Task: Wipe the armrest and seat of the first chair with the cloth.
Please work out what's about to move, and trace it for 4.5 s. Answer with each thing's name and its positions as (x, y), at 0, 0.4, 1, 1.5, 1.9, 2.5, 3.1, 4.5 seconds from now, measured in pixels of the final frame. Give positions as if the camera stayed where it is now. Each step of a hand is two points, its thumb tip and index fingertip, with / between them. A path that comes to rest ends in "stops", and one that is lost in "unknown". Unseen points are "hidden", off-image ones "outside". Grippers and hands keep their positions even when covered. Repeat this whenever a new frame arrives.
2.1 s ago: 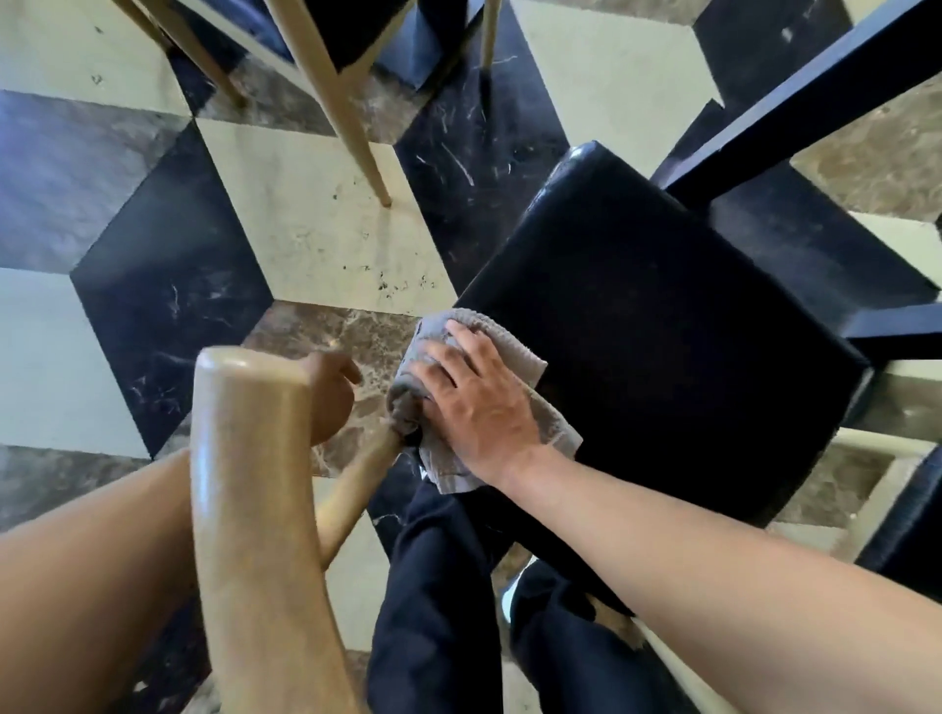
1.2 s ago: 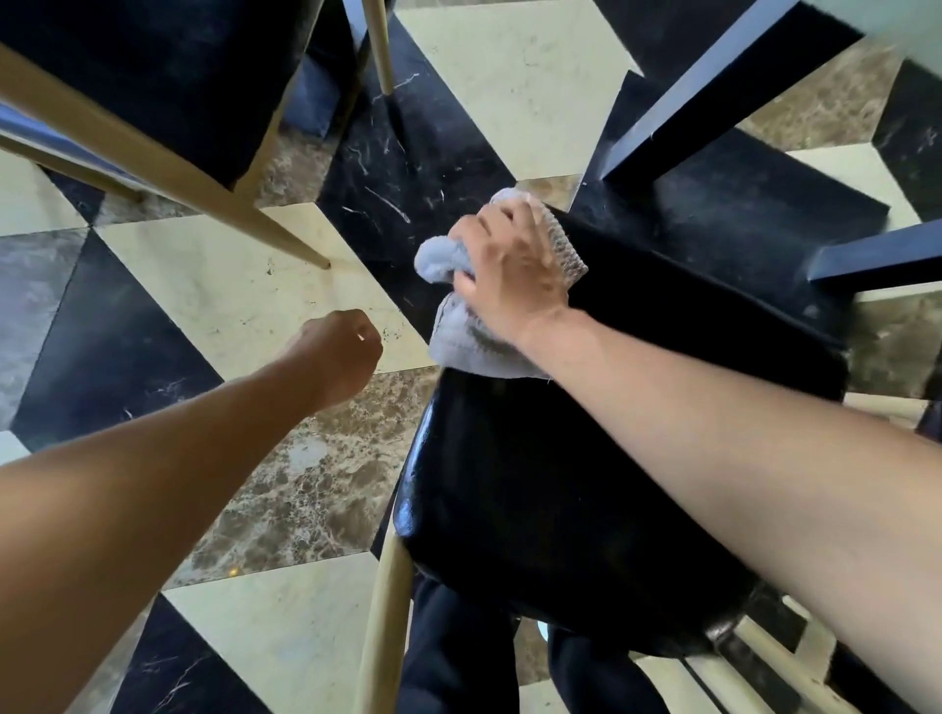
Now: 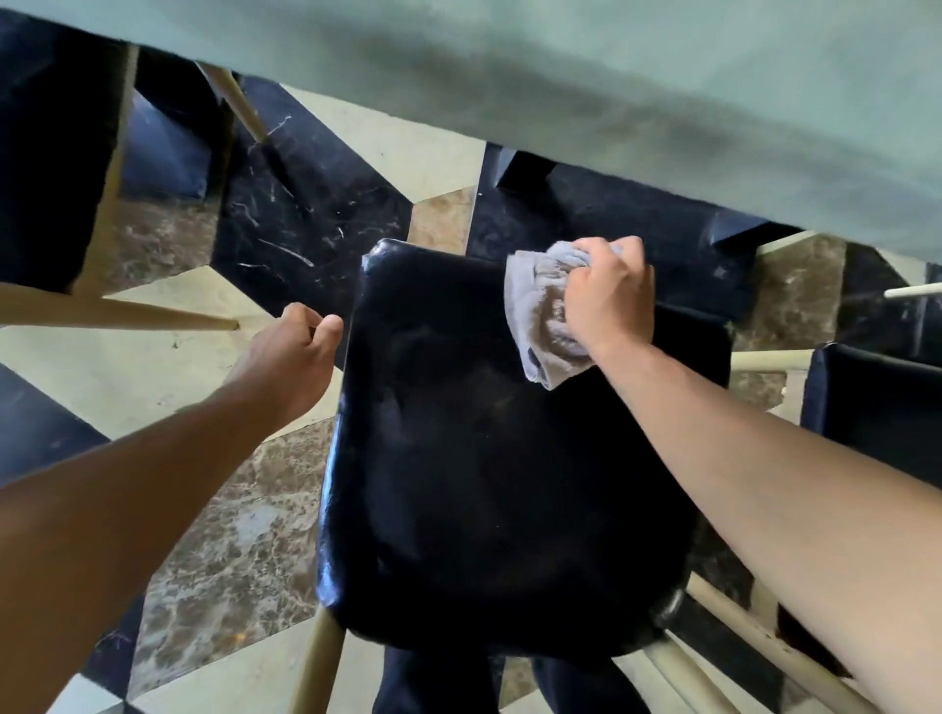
grey cleaning cloth: (548, 312) (492, 284) (659, 331) (682, 499) (688, 488) (658, 601) (712, 373) (359, 373)
left hand: (337, 317)/(325, 327) (355, 360)/(353, 305) (505, 385)/(513, 320) (629, 473)/(632, 408) (649, 524)/(652, 457) (663, 558)/(664, 488) (634, 506)/(622, 440) (241, 508)/(228, 482)
right hand: (597, 273)/(576, 250) (487, 263)/(484, 234) (673, 301)/(673, 281) (681, 495)/(719, 473) (709, 445)/(730, 420) (648, 610)/(680, 563) (717, 333)/(735, 300) (299, 493)/(322, 463)

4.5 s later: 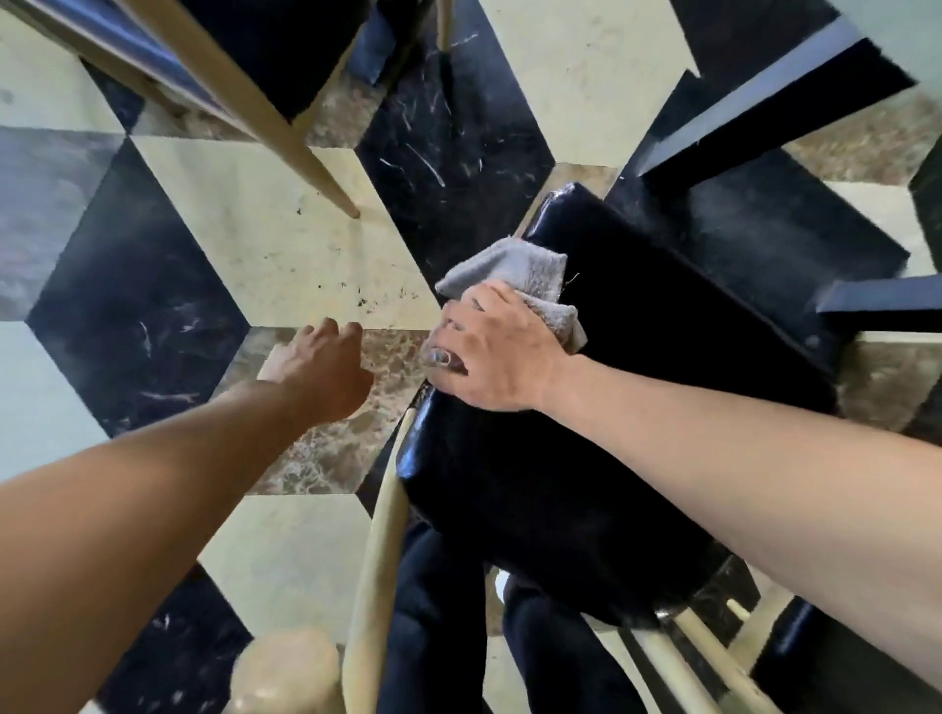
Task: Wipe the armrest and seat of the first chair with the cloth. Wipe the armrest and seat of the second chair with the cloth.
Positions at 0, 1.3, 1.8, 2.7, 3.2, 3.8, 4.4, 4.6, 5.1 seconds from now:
grey cleaning cloth: (511, 291) (472, 545) (655, 602) (508, 421) (475, 373) (784, 430) (702, 577) (833, 566) outside
left hand: (362, 369)/(351, 344) (398, 549)/(403, 561) (504, 571)/(500, 583) unknown
right hand: (429, 373)/(442, 358) (499, 573)/(457, 541) (699, 622)/(669, 596) (505, 453)/(511, 405) (484, 406)/(489, 349) (795, 460)/(833, 435) (728, 563)/(735, 563) (879, 571)/(852, 546) outside

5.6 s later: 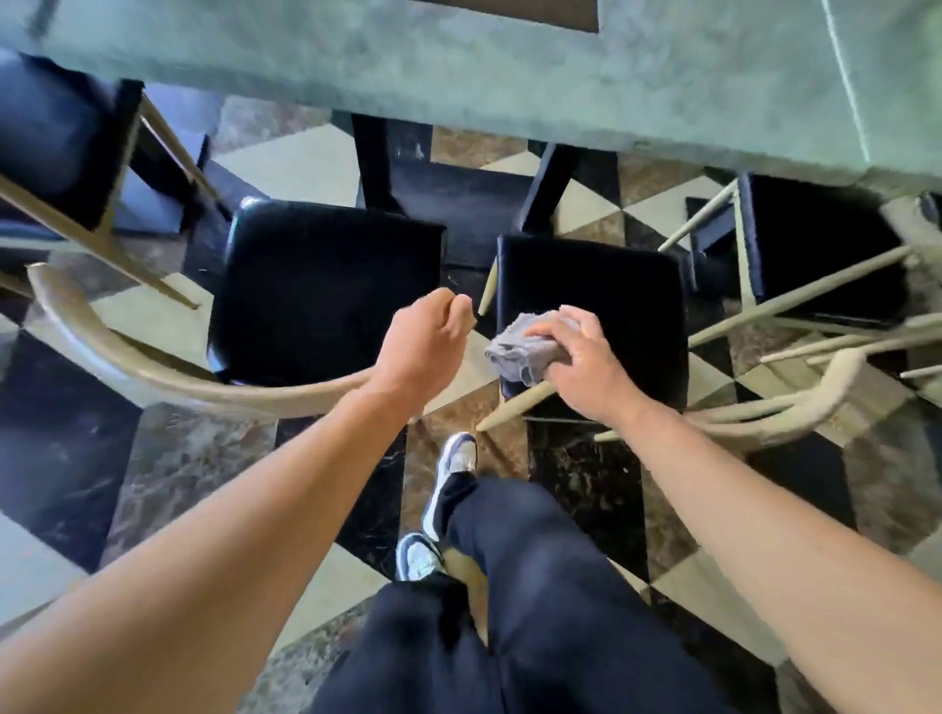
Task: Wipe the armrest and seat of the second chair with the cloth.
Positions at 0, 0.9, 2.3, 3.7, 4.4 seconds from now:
grey cleaning cloth: (525, 349) (608, 405) (785, 431) (809, 379) (744, 406)
left hand: (462, 311)/(458, 340) (523, 320)/(530, 345) (667, 358)/(655, 390) (711, 381)/(714, 413) (728, 367)/(729, 393)
right hand: (540, 375)/(520, 345) (618, 434)/(604, 372) (816, 403)/(805, 398) (813, 340)/(814, 358) (720, 379)/(744, 399)

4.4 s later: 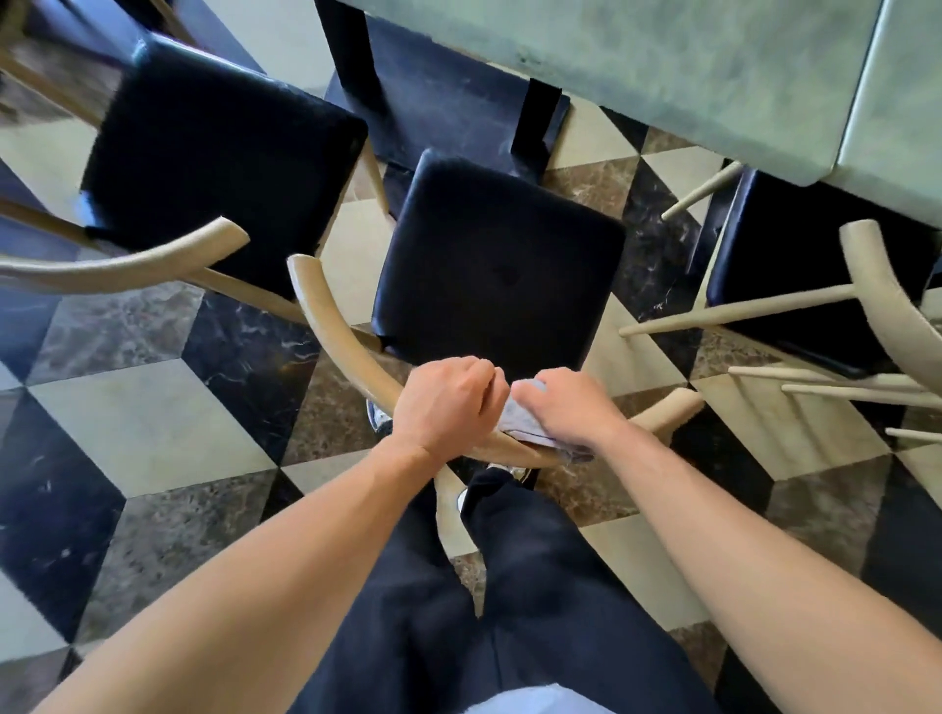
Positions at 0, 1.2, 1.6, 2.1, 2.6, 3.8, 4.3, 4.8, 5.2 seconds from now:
grey cleaning cloth: (530, 417) (368, 333) (352, 325) (361, 329) (368, 332) (352, 305) (386, 316) (551, 349) (631, 402)
left hand: (495, 370)/(474, 398) (285, 219)/(304, 241) (285, 218)/(307, 240) (295, 227)/(306, 239) (292, 226)/(304, 239) (290, 220)/(306, 238) (293, 225)/(307, 246) (429, 294)/(430, 294) (529, 377)/(522, 388)
right hand: (519, 379)/(533, 410) (353, 311)/(343, 311) (349, 310)/(325, 306) (344, 308)/(328, 321) (354, 319)/(351, 322) (338, 310)/(341, 313) (382, 322)/(386, 311) (576, 348)/(558, 318) (631, 377)/(603, 297)

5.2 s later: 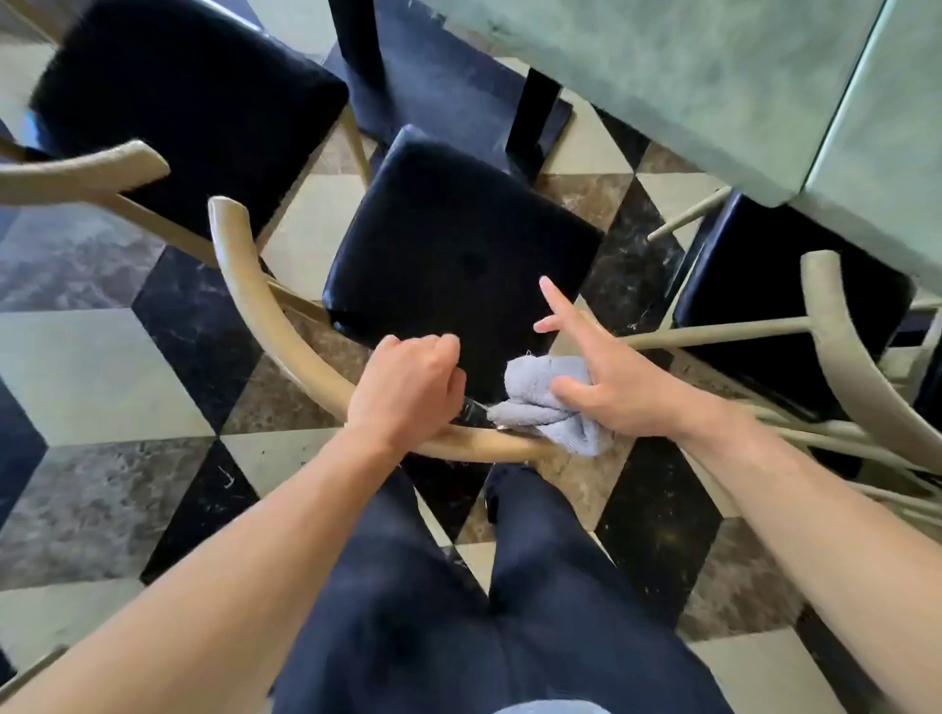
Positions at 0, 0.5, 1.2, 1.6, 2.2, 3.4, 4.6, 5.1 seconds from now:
grey cleaning cloth: (549, 402) (540, 394) (510, 412) (533, 423) (541, 423) (514, 418) (539, 370) (595, 253)
left hand: (448, 363)/(440, 373) (445, 364)/(437, 377) (436, 354)/(427, 365) (496, 357)/(491, 365) (498, 349)/(493, 355) (487, 335)/(480, 344) (486, 351)/(480, 361) (464, 289)/(457, 298)
right hand: (554, 375)/(533, 285) (559, 377)/(508, 378) (521, 415)/(534, 424) (530, 412)/(508, 424) (530, 421)/(512, 427) (506, 418)/(493, 400) (530, 369)/(520, 342) (593, 256)/(613, 237)

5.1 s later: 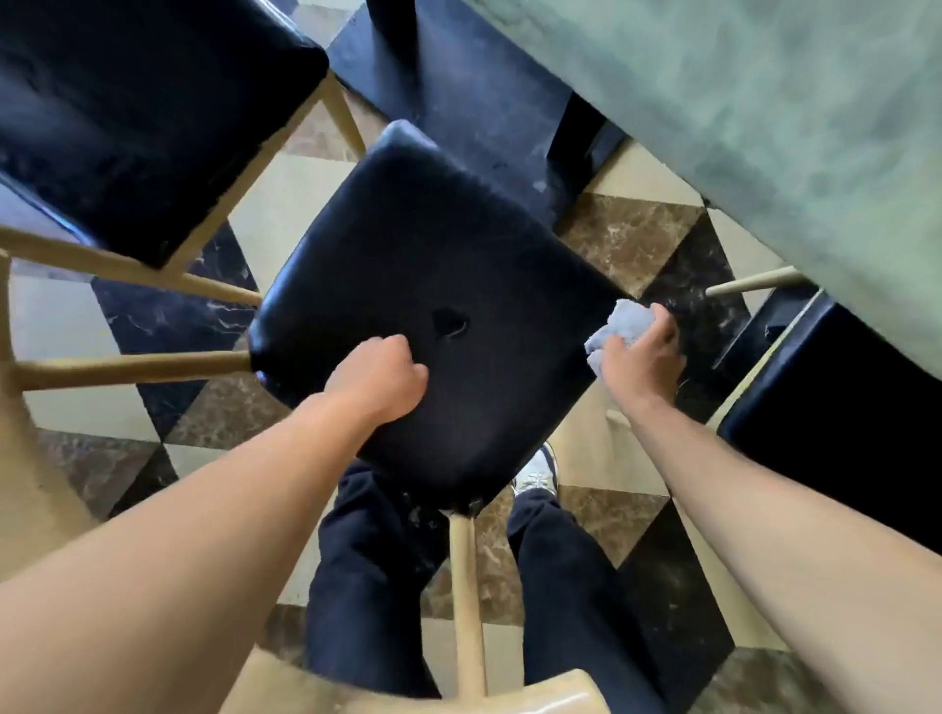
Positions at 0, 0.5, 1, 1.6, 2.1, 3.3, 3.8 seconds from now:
grey cleaning cloth: (620, 334) (614, 299) (557, 231) (594, 263) (544, 223) (367, 201) (345, 183)
left hand: (413, 370)/(403, 379) (395, 222)/(400, 170) (391, 186)/(360, 169) (372, 202)/(351, 165) (372, 200)/(356, 174) (315, 247)/(260, 247) (266, 186)/(251, 205)
right hand: (615, 340)/(650, 315) (616, 289)/(643, 284) (524, 196)/(538, 207) (582, 235)/(594, 254) (520, 187)/(533, 204) (355, 235)/(346, 207) (312, 195)/(325, 155)

